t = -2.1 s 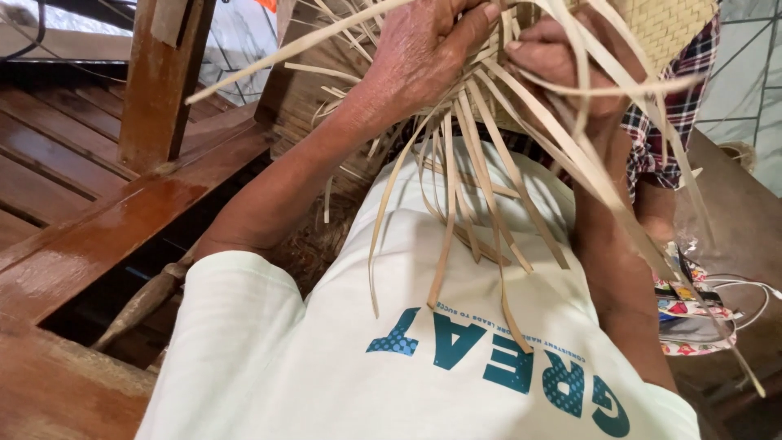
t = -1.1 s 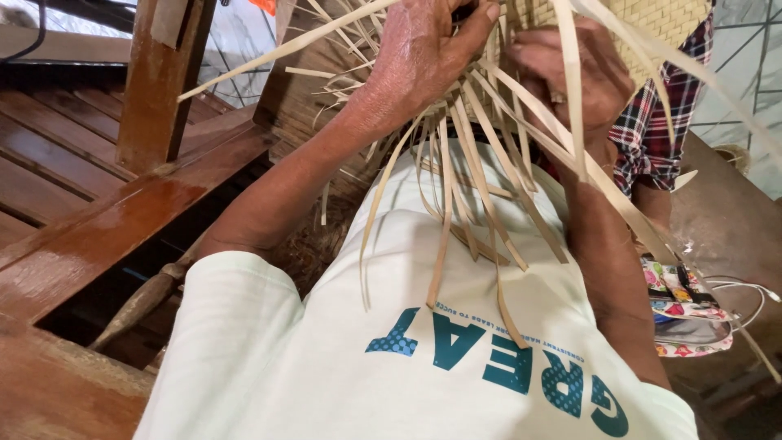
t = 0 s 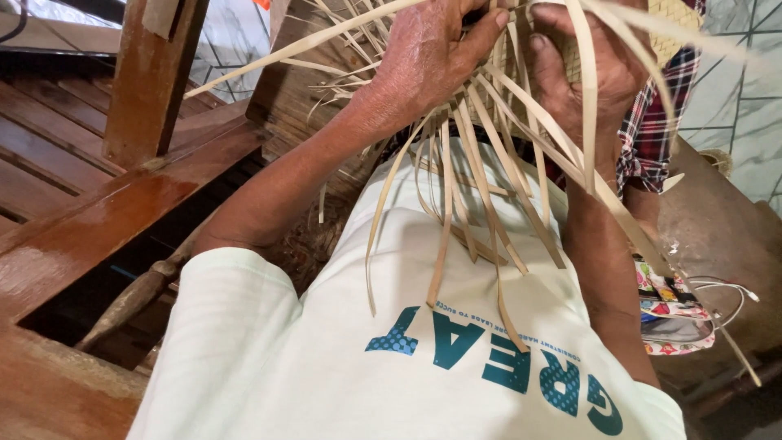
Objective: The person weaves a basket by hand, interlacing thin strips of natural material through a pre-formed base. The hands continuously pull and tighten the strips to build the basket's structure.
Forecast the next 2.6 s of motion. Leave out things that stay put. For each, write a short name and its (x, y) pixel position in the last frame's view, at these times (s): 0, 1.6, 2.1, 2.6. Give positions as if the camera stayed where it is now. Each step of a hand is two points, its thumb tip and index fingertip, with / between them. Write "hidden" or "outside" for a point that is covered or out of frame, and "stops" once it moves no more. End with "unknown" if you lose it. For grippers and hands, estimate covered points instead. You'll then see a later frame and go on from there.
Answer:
right hand: (537, 28)/(540, 11) (539, 13)/outside (563, 3)/(550, 9) (546, 33)/(532, 10)

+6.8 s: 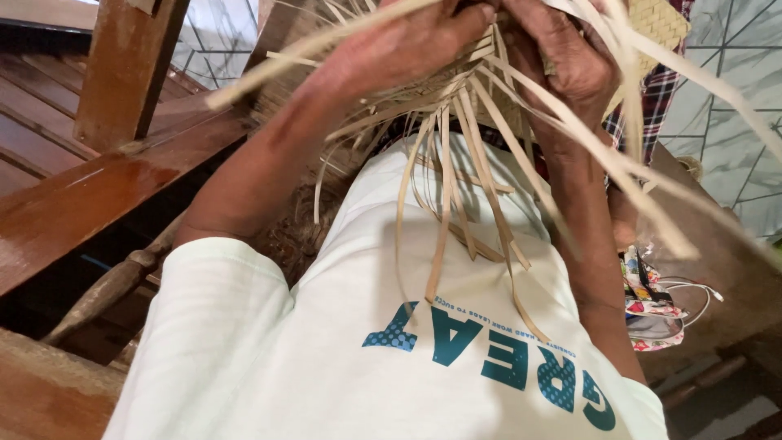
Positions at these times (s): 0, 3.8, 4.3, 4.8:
partly woven straw basket with loose strips: (489, 59) (457, 56) (465, 54) (454, 53)
left hand: (489, 17)/(489, 8) (453, 14)/(441, 23) (457, 14)/(458, 7) (444, 13)/(440, 21)
right hand: (505, 19)/outside outside (513, 42)/(527, 27) (492, 56)/(484, 14)

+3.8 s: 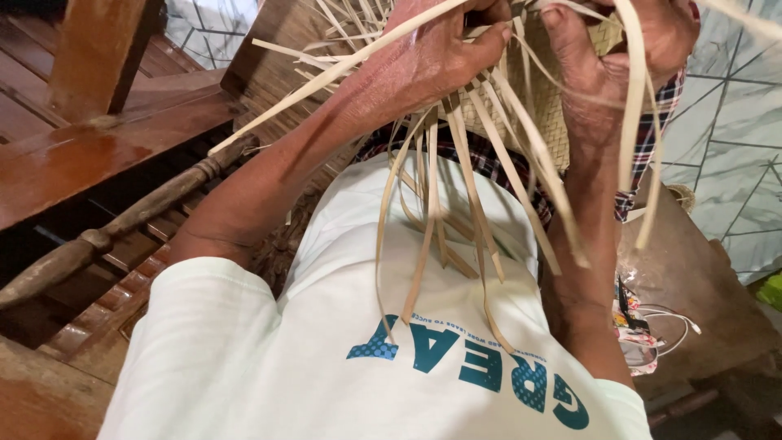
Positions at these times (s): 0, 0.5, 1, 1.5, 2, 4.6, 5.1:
partly woven straw basket with loose strips: (499, 67) (505, 65) (496, 64) (495, 64) (490, 58) (445, 60) (443, 56)
left hand: (500, 24)/(487, 33) (504, 25)/(506, 18) (492, 23)/(488, 31) (495, 27)/(490, 32) (489, 15)/(474, 30) unknown
right hand: (554, 10)/outside (555, 59)/(572, 45) (534, 71)/(531, 27) (589, 38)/(538, 14) (532, 23)/outside (475, 15)/(476, 15) unknown

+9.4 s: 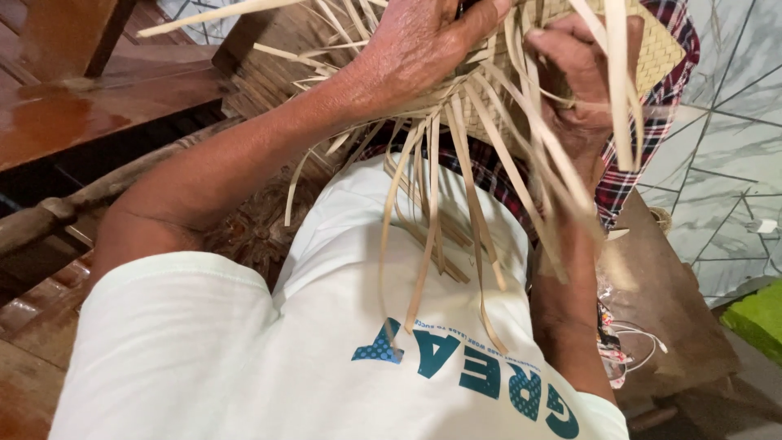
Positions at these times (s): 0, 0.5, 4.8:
right hand: (531, 35)/(544, 57) (530, 22)/(532, 36) (515, 25)/(523, 19)

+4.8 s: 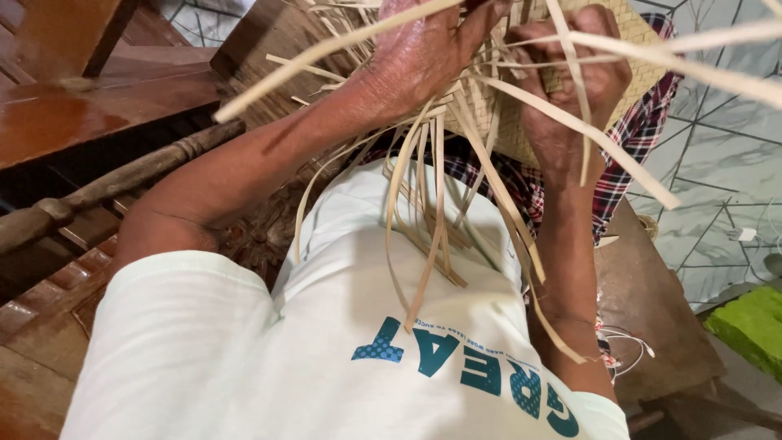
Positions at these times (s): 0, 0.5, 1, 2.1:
left hand: (420, 1)/outside (469, 51)/outside (505, 20)/outside (485, 2)/outside
right hand: (513, 37)/(521, 31) (580, 23)/(564, 27) (521, 39)/(534, 2) (566, 30)/outside

